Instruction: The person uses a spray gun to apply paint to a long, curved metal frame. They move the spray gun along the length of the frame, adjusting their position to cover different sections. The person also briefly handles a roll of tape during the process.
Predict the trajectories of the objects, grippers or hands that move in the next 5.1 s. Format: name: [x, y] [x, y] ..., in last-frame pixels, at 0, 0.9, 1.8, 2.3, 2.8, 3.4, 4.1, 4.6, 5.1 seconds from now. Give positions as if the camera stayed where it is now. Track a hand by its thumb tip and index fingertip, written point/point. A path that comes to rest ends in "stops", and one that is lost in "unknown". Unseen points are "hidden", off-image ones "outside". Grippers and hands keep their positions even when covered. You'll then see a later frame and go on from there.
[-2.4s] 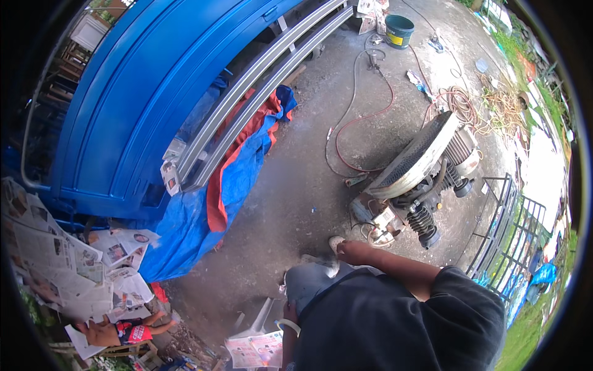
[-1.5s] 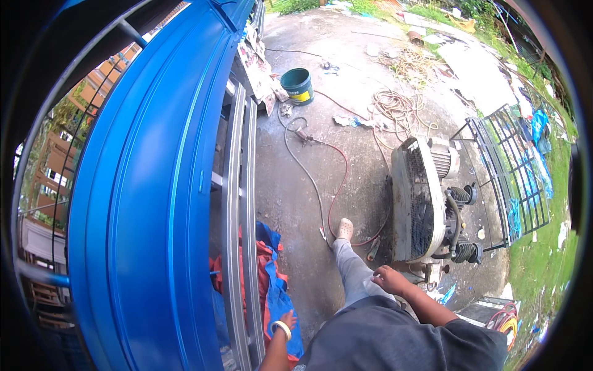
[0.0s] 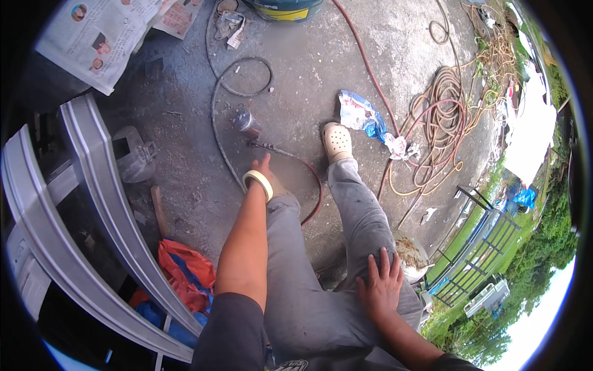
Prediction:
metal spray gun with paint cup: [252, 135] [338, 181] [291, 332] [256, 354] [260, 366] [316, 363] [320, 356] [309, 352] [296, 360]
round paint cup lid: [243, 120] [343, 150] [320, 190] [249, 228] [213, 268] [277, 277] [268, 272] [233, 279] [208, 295]
red air hose: [315, 176] [298, 231] [272, 310] [283, 333] [302, 341] [290, 331] [332, 337] [305, 353] [304, 357]
left hand: [264, 152]/[260, 158] [351, 192]/[322, 168] [298, 355]/[264, 341] outside/[255, 366] outside outside/[323, 367] [322, 370]/[329, 361] [319, 364]/[313, 360] outside/[301, 365]
right hand: [361, 282]/[372, 258] [361, 250]/[332, 212] outside outside outside [255, 359]/[244, 356] [279, 356]/[275, 352] [343, 345]/[342, 342] [345, 335]/[346, 333]

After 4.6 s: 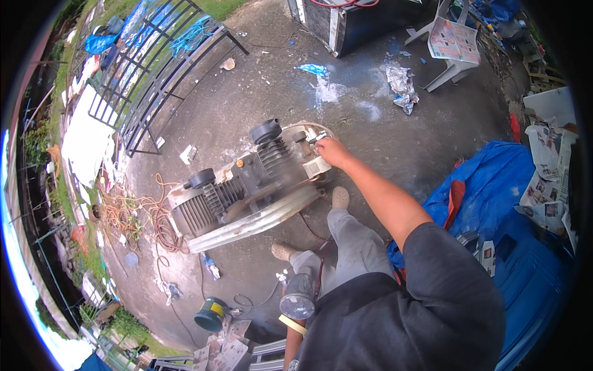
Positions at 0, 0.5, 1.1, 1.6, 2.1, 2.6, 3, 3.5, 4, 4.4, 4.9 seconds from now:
metal spray gun with paint cup: [291, 284] [304, 295] [302, 271] [326, 271] [331, 340] outside [211, 362] [221, 362] [253, 366] [297, 364] [330, 348]
round paint cup lid: [296, 306] [311, 312] [317, 286] [322, 283] [340, 337] outside [210, 370] outside outside outside [359, 355]
red air hose: [322, 260] [335, 252] [308, 243] [316, 304] [321, 350] [220, 350] [195, 346] [198, 345] [216, 350] [252, 353] [279, 345]
left hand: [285, 286]/[300, 276] [305, 301]/[314, 288] [310, 280]/[299, 264] [311, 286]/[320, 263] [321, 346]/[329, 339] [233, 346]/[236, 346] [201, 349]/[202, 344] [206, 349]/[207, 342] [229, 352]/[229, 348] [267, 350]/[268, 349] [295, 336]/[298, 337]
right hand: [315, 149]/[316, 149] [299, 162]/[301, 151] [410, 199]/[410, 195] [312, 303]/[326, 290] [309, 338]/[327, 338] [240, 370]/outside [211, 363]/[213, 358] [219, 361]/[221, 357] [247, 364]/[249, 358] [290, 363]/[288, 355] [322, 350]/[320, 339]

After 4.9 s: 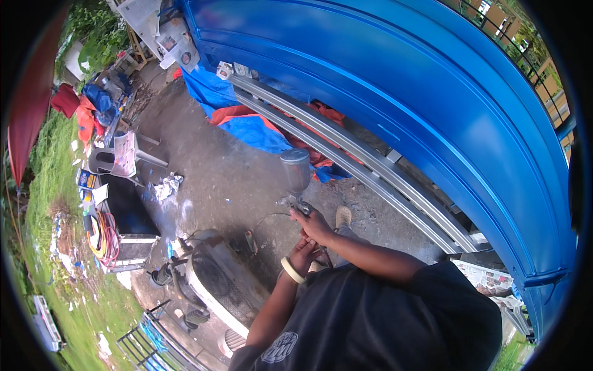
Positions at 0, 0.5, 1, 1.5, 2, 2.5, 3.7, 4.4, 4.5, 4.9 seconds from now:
metal spray gun with paint cup: [296, 198] [298, 158] [314, 160] [302, 170] [314, 147] [329, 133] [324, 100] [312, 91] [310, 88] [302, 84]
round paint cup lid: [295, 156] [290, 126] [318, 134] [316, 146] [330, 124] hidden hidden hidden hidden hidden
red air hose: [326, 260] [331, 212] [294, 206] [268, 205] [271, 187] [290, 186] [316, 164] [329, 137] [324, 143] [316, 139]
left hand: [312, 242]/[316, 237] [315, 195]/[320, 191] [319, 214]/[317, 204] [299, 193]/[305, 195] [309, 176]/[312, 176] [319, 201]/[314, 193] [336, 120]/[339, 122] [328, 159]/[326, 163] [313, 178]/[311, 178] [309, 191]/[304, 187]
right hand: [292, 210]/[293, 215] [294, 168]/[299, 173] [311, 172]/[311, 176] [295, 177]/[295, 181] [310, 153]/[308, 157] [329, 136]/[327, 138] [325, 99]/[327, 102] [315, 88]/[313, 92] [312, 86]/[311, 90] [300, 84]/[304, 85]

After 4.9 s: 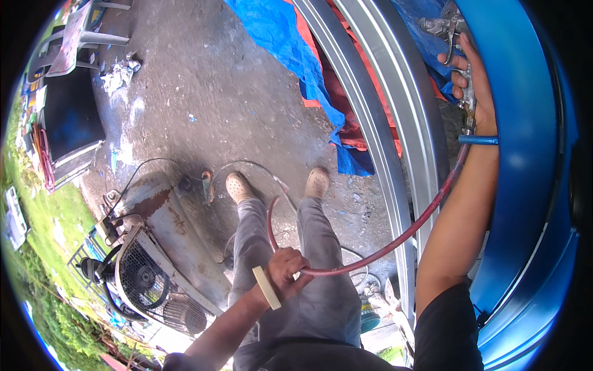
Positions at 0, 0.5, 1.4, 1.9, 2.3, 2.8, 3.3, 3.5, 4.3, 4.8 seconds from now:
metal spray gun with paint cup: [456, 37] [437, 8] [450, 10] outside [441, 20] [453, 48] [448, 67] [449, 80] [468, 181] [466, 204]
red air hose: [398, 241] [433, 234] [459, 172] [445, 179] [442, 176] [443, 224] [434, 241] [432, 255] [409, 320] [411, 329]
left hand: [311, 275]/[306, 267] [335, 298]/[324, 293] [410, 256]/[399, 269] [415, 250]/[406, 255] [408, 249]/[403, 251] [395, 290]/[389, 289] [368, 306]/[361, 308] [362, 314]/[355, 316] [337, 352]/[330, 350] [349, 356]/[343, 354]
right hand: [458, 36]/[454, 39] [454, 15]/[439, 14] outside outside outside [435, 44]/[435, 58] [443, 36]/[440, 45] [449, 53]/[446, 61] [480, 164]/[472, 173] [472, 193]/[465, 210]

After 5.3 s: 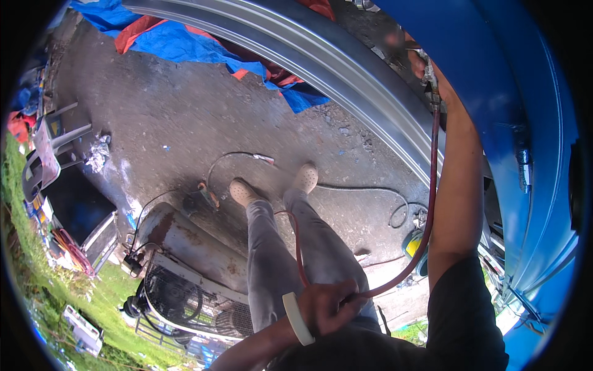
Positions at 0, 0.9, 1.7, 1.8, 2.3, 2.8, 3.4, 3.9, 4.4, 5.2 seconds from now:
metal spray gun with paint cup: [417, 54] outside outside outside outside outside outside [367, 36] [363, 62] [395, 215]
round paint cup lid: hidden hidden hidden hidden hidden hidden hidden hidden [439, 77] [456, 172]
red air hose: [429, 223] [375, 198] [292, 164] [293, 169] [254, 146] [274, 148] [264, 221] [227, 227] [201, 250] [312, 316]
left hand: [360, 301]/[353, 299] [318, 300]/[311, 299] [246, 293]/[237, 286] [243, 294]/[236, 286] [228, 283]/[227, 277] [224, 278]/[223, 272] [220, 290]/[210, 280] [195, 268]/[190, 268] [180, 265]/[175, 264] [267, 279]/[260, 279]
right hand: [419, 16]/[411, 30] outside outside outside outside outside outside [377, 30]/[361, 31] [351, 69]/[342, 66] [379, 243]/[383, 223]

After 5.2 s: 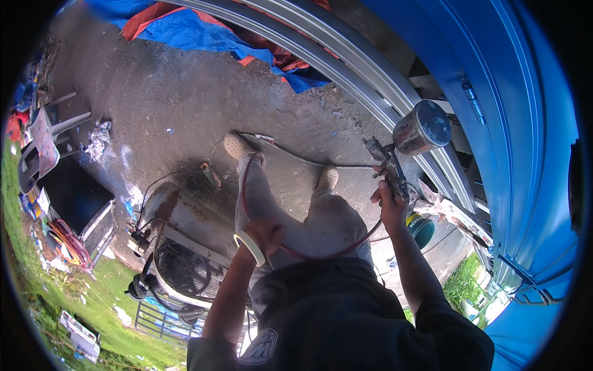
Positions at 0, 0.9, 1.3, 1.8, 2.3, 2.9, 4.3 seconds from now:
metal spray gun with paint cup: [390, 160] [416, 219] [424, 247] [442, 253] [462, 251] [472, 247] [486, 223]
round paint cup lid: [433, 123] [451, 193] [455, 227] [467, 237] [481, 244] [492, 252] hidden
red air hose: [329, 256] [341, 199] [369, 251] [401, 262] [432, 259] [455, 258] [456, 246]
left hand: [284, 229]/[277, 230] [398, 250]/[399, 247] [395, 269]/[397, 267] [414, 272]/[416, 270] [435, 266]/[435, 264] [410, 272]/[405, 270] [414, 252]/[415, 249]
right hand: [380, 183]/[381, 167] [407, 240]/[404, 230] [414, 258]/[409, 254] [435, 260]/[430, 258] [457, 256]/[453, 253] [465, 255]/[466, 248] [491, 220]/[487, 218]

